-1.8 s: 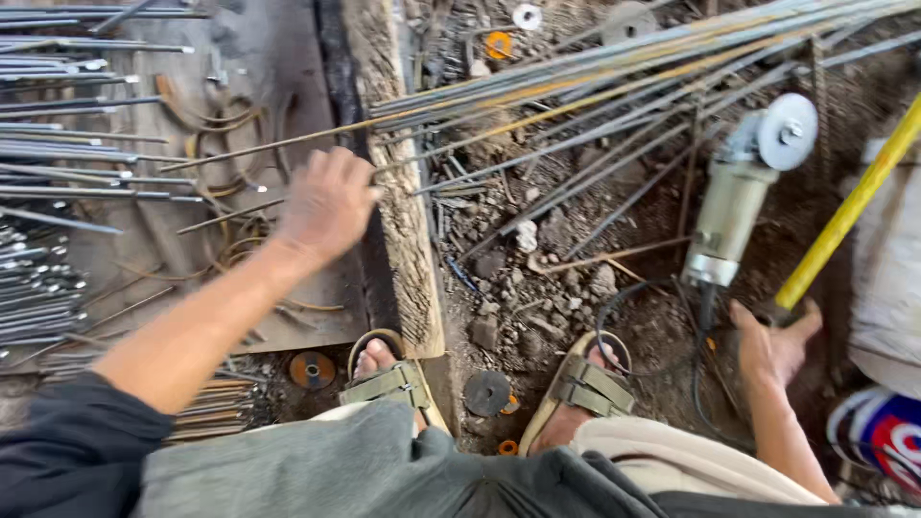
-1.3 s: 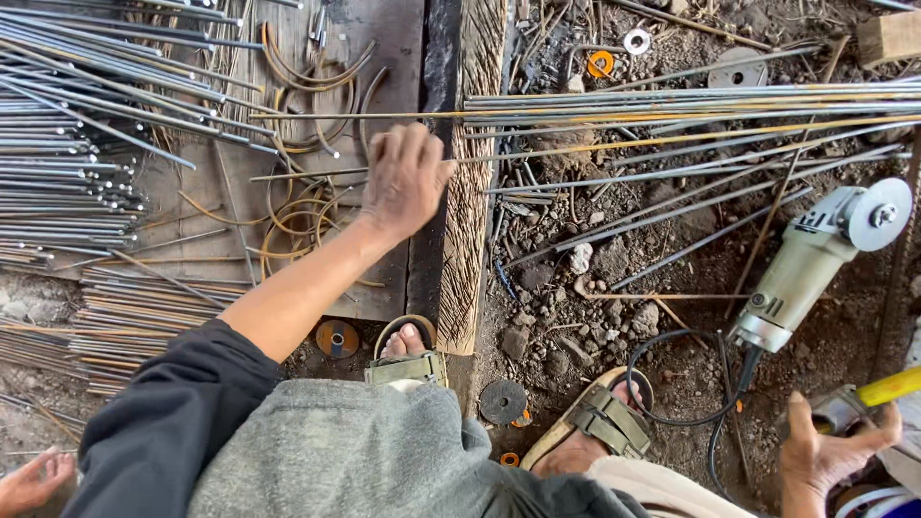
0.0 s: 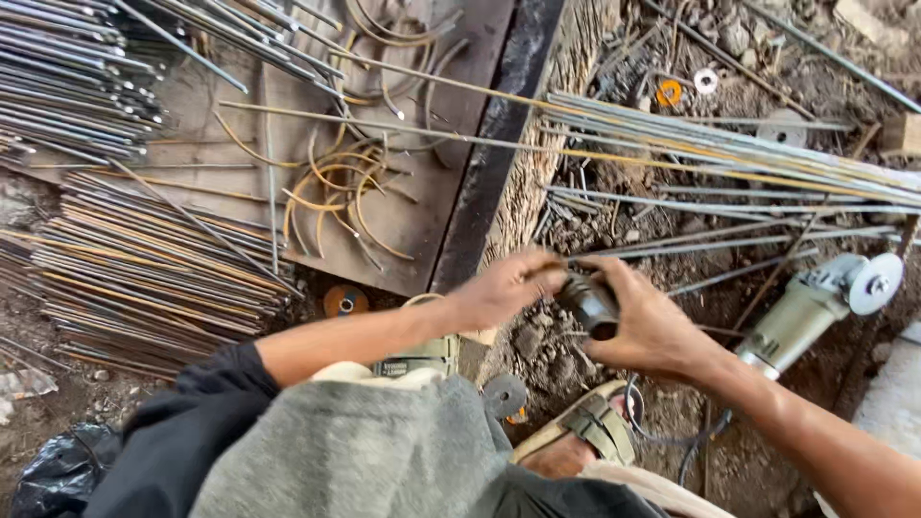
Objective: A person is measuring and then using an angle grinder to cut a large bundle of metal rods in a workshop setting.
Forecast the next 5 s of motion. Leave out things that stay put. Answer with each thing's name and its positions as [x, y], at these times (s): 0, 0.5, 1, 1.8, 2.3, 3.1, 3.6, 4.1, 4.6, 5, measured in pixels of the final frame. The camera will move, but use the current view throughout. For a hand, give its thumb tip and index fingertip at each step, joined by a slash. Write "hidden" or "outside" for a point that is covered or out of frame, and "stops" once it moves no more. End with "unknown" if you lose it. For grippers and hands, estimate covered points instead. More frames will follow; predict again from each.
yellow tape measure: [589, 304] [658, 241] [628, 215] [641, 188] [648, 195] [635, 193] [595, 186] [573, 187] [576, 185] [593, 190]
small bunch of thin metal rods: [497, 142] [497, 142] [497, 142] [483, 143] [466, 150] [456, 145] [439, 137] [421, 137] [412, 136] [424, 144]
left hand: [564, 284]/[568, 285] [311, 139]/[311, 144] [196, 96]/[208, 107] [452, 141]/[432, 150] [372, 141]/[358, 151] [345, 131]/[327, 143] [293, 118]/[278, 130] [265, 116]/[251, 124] [263, 115]/[247, 127] [289, 122]/[275, 136]
right hand: [589, 356]/[581, 271] [663, 285]/[628, 221] [630, 257]/[604, 199] [648, 234]/[617, 174] [655, 238]/[625, 177] [641, 237]/[613, 174] [613, 224]/[579, 166] [584, 223]/[555, 165] [582, 226]/[555, 167] [596, 229]/[570, 169]

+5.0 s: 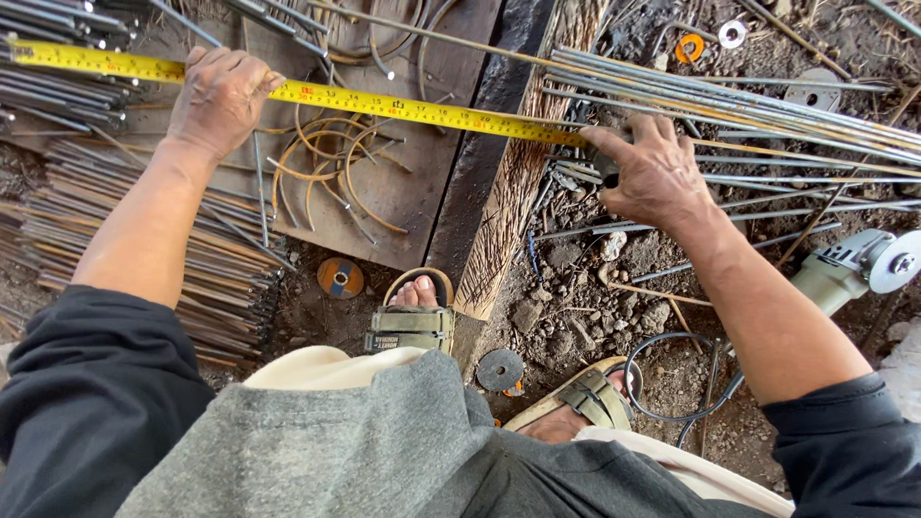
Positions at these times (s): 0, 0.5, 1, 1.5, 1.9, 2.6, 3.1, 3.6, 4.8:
yellow tape measure: [607, 158] [593, 156] [592, 158] [608, 251] [568, 302] [716, 435] stops
angle grinder: [838, 276] [838, 276] [838, 276] [838, 276] [838, 276] [851, 313] [867, 301] [830, 287] hidden
small bunch of thin metal rods: [424, 105] [422, 100] [417, 102] [390, 118] [390, 118] [390, 118] [385, 111] [346, 107] [291, 101]
left hand: [278, 79]/[264, 96] [265, 75]/[253, 85] [268, 75]/[254, 84] [349, 192]/[312, 130] [352, 261]/[326, 246] [451, 303]/[445, 285] [627, 178]/[601, 193] [596, 136]/[592, 150] [191, 94]/[216, 98]
right hand: [608, 201]/[583, 134] [602, 192]/[574, 132] [598, 200]/[571, 133] [612, 294]/[587, 222] [586, 332]/[557, 267] [793, 311]/[839, 305] [787, 283]/[860, 327] [767, 292]/[851, 324] unknown

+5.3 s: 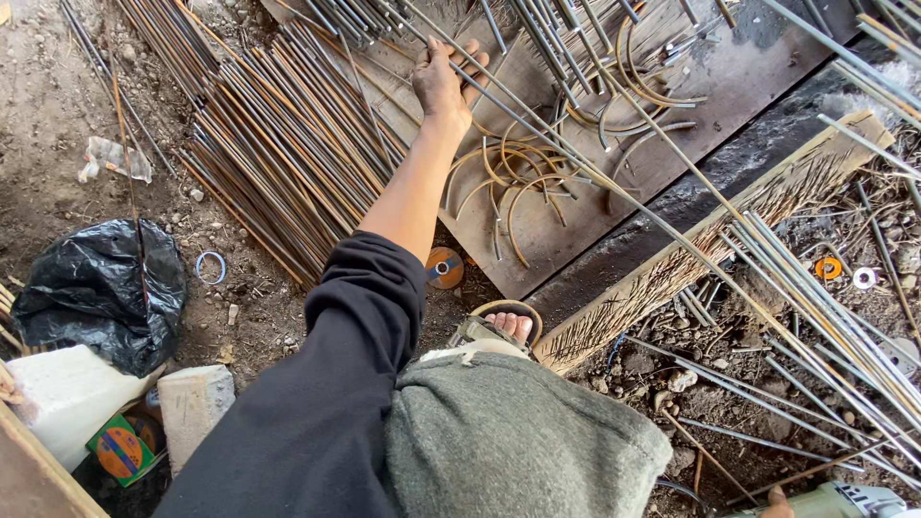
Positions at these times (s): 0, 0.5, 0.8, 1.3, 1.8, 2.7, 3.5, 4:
angle grinder: hidden outside outside [909, 468] [767, 364] [706, 313] [706, 322] [706, 326]
small bunch of thin metal rods: [504, 104] [531, 126] [532, 148] [612, 196] [612, 196] [579, 176] stops
left hand: [432, 46]/[453, 53] [453, 36]/[474, 48] [451, 56]/[457, 71] [685, 456]/[688, 430] [630, 408]/[612, 413] [630, 227]/[610, 211] [634, 230]/[611, 213] [636, 232]/[609, 215]

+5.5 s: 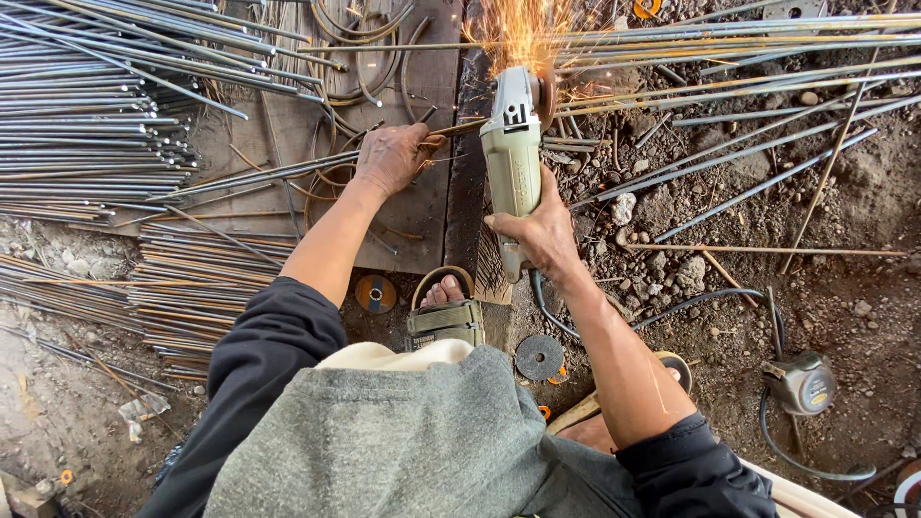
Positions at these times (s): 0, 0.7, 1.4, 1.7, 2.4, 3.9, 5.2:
angle grinder: [514, 158] [512, 162] [513, 161] [512, 163] [532, 162] [531, 167] [699, 119]
small bunch of thin metal rods: [338, 158] [339, 160] [340, 162] [341, 167] [289, 180] [233, 275] [352, 189]
left hand: [437, 148]/[420, 151] [443, 144]/[419, 153] [443, 146]/[421, 156] [442, 149]/[423, 157] [411, 160]/[391, 167] [312, 295]/[307, 293] [606, 271]/[609, 234]
right hand: [483, 227]/[535, 168] [486, 226]/[535, 169] [482, 228]/[533, 169] [483, 227]/[532, 169] [496, 244]/[540, 171] [514, 233]/[548, 172] [614, 176]/[718, 126]

